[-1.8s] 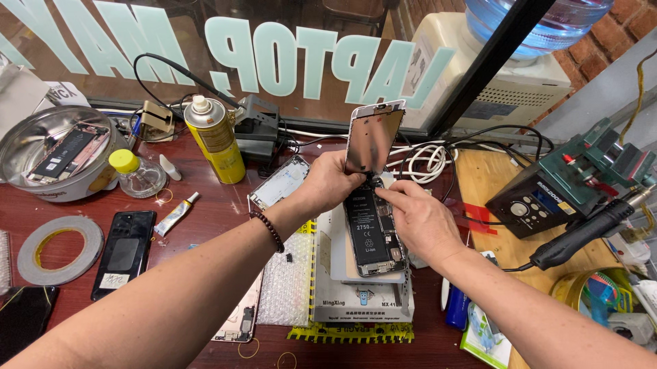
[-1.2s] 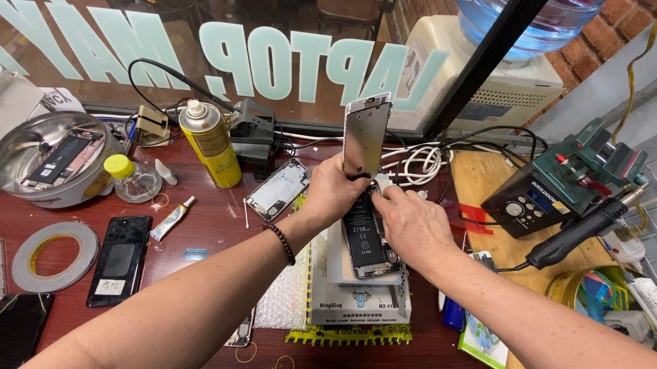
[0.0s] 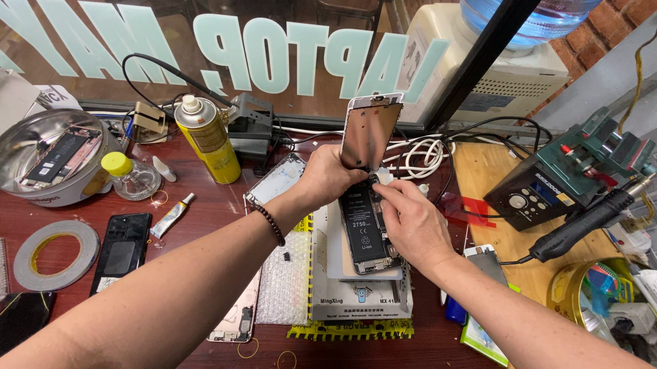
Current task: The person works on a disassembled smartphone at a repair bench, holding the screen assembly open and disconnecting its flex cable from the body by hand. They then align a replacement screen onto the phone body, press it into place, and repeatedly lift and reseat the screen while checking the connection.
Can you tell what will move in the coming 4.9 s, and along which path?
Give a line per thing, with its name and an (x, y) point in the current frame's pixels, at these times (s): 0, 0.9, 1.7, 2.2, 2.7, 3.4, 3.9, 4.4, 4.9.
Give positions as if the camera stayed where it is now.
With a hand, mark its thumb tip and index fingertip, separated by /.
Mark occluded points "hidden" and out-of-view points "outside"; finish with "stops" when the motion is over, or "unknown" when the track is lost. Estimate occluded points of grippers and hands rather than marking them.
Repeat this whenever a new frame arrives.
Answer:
white smartphone screen assembly: (370, 132) (373, 138) (361, 128) (363, 127) (367, 132) (366, 132) (366, 133) (364, 127) (354, 126)
left hand: (364, 177)/(362, 169) (367, 179)/(362, 170) (365, 179)/(360, 173) (365, 179)/(363, 173) (366, 179)/(362, 172) (367, 179)/(365, 170) (367, 179)/(365, 170) (356, 177)/(358, 175) (350, 178)/(356, 170)
right hand: (386, 202)/(377, 189) (385, 202)/(378, 189) (384, 204)/(382, 184) (383, 200)/(378, 185) (381, 202)/(377, 189) (380, 206)/(373, 190) (381, 205)/(374, 191) (387, 198)/(389, 181) (394, 230)/(390, 217)

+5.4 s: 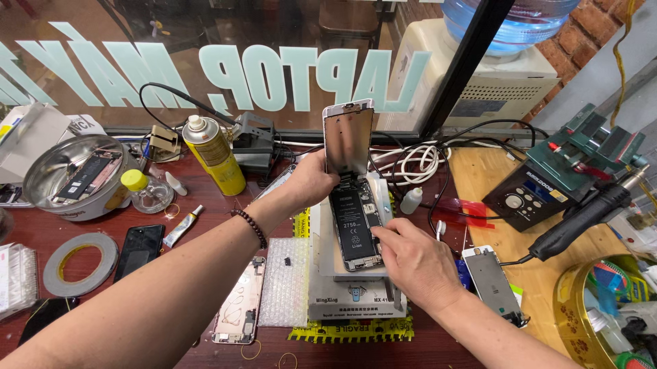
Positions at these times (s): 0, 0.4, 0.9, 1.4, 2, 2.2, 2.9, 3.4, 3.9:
white smartphone screen assembly: (348, 137) (345, 140) (355, 150) (359, 153) (361, 157) (359, 157) (355, 170) (361, 169) (363, 177)
left hand: (335, 180)/(347, 168) (334, 180)/(339, 173) (336, 179)/(341, 171) (338, 178)/(344, 170) (338, 180)/(344, 172) (338, 179)/(346, 171) (338, 182)/(338, 179) stops
right hand: (385, 246)/(377, 232) (380, 238)/(374, 230) (375, 201)/(383, 176) (379, 202)/(387, 178) (378, 201)/(385, 178) (377, 200)/(384, 179) stops

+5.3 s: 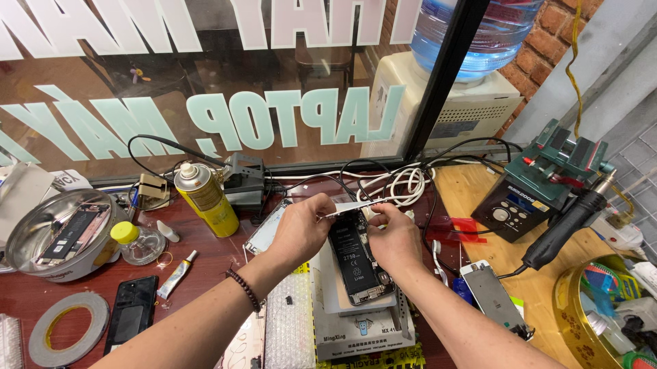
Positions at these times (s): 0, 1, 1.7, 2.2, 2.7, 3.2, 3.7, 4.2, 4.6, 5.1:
white smartphone screen assembly: (356, 208) (362, 228) (360, 223) (359, 215) (359, 213) (355, 216) (354, 218) (352, 217) (352, 218) (355, 223)
right hand: (372, 228)/(373, 211) (369, 227)/(373, 212) (387, 249)/(382, 241) (389, 262)/(377, 252) (386, 275)/(377, 261) (376, 245)/(379, 241) (375, 244)/(379, 243) (375, 244)/(379, 241) (375, 246)/(379, 243) (376, 245)/(376, 233)

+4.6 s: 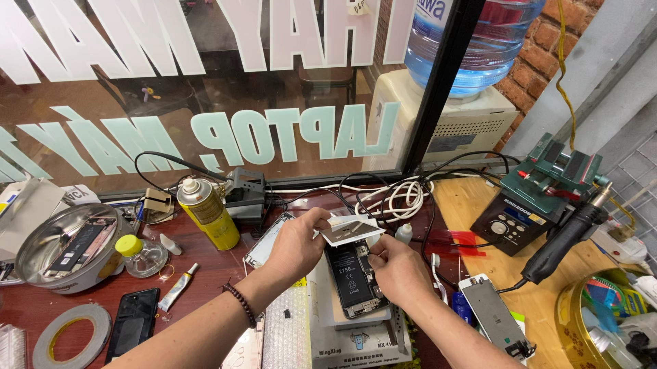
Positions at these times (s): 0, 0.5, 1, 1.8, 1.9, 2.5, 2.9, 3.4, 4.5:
white smartphone screen assembly: (349, 231) (351, 237) (352, 235) (359, 251) stops
left hand: (319, 235)/(326, 218) (320, 237)/(327, 218) (319, 236)/(328, 216) (328, 243)/(331, 219) stops
right hand: (372, 259)/(376, 256) (373, 258)/(372, 246) (373, 257)/(375, 251) (374, 263)/(371, 237) (379, 266)/(374, 241) (364, 281)/(379, 234) (380, 272)/(384, 231) (374, 271)/(373, 231) (368, 260)/(381, 221)

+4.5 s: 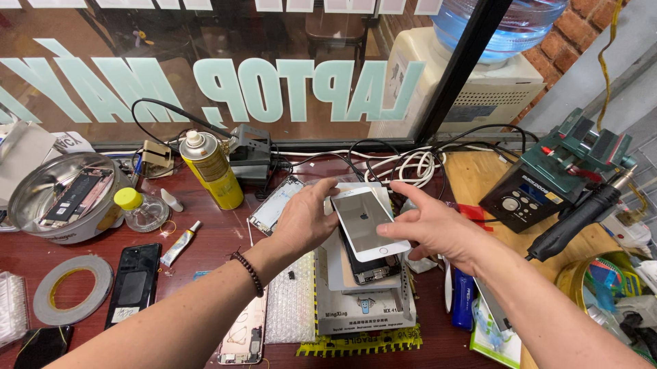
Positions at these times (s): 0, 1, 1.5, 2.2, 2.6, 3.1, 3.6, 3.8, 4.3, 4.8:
right hand: (382, 229)/(395, 189) (377, 237)/(379, 194) (383, 229)/(375, 199) (379, 223)/(379, 198) (382, 216)/(381, 197) (386, 216)/(386, 196) (387, 218)/(383, 198) (387, 212)/(383, 200) (385, 217)/(383, 197) (385, 220)/(384, 197)

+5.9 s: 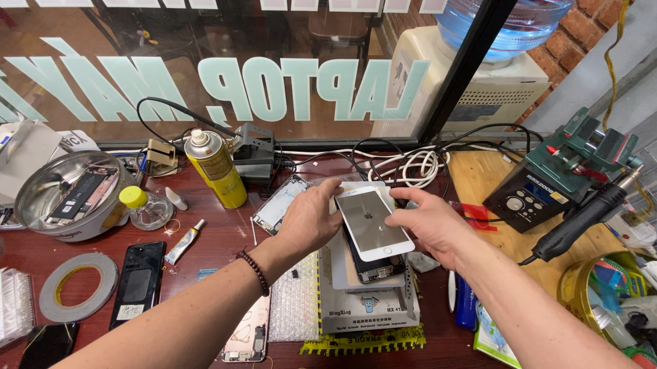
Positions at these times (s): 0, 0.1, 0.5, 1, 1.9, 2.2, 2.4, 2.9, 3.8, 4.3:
right hand: (390, 219)/(387, 196) (391, 216)/(387, 196) (394, 220)/(392, 212) (395, 224)/(390, 226) (402, 176)/(399, 190) (415, 200)/(412, 211) (410, 210)/(395, 228) (397, 216)/(382, 226) (406, 211)/(383, 224) (407, 203)/(383, 217)

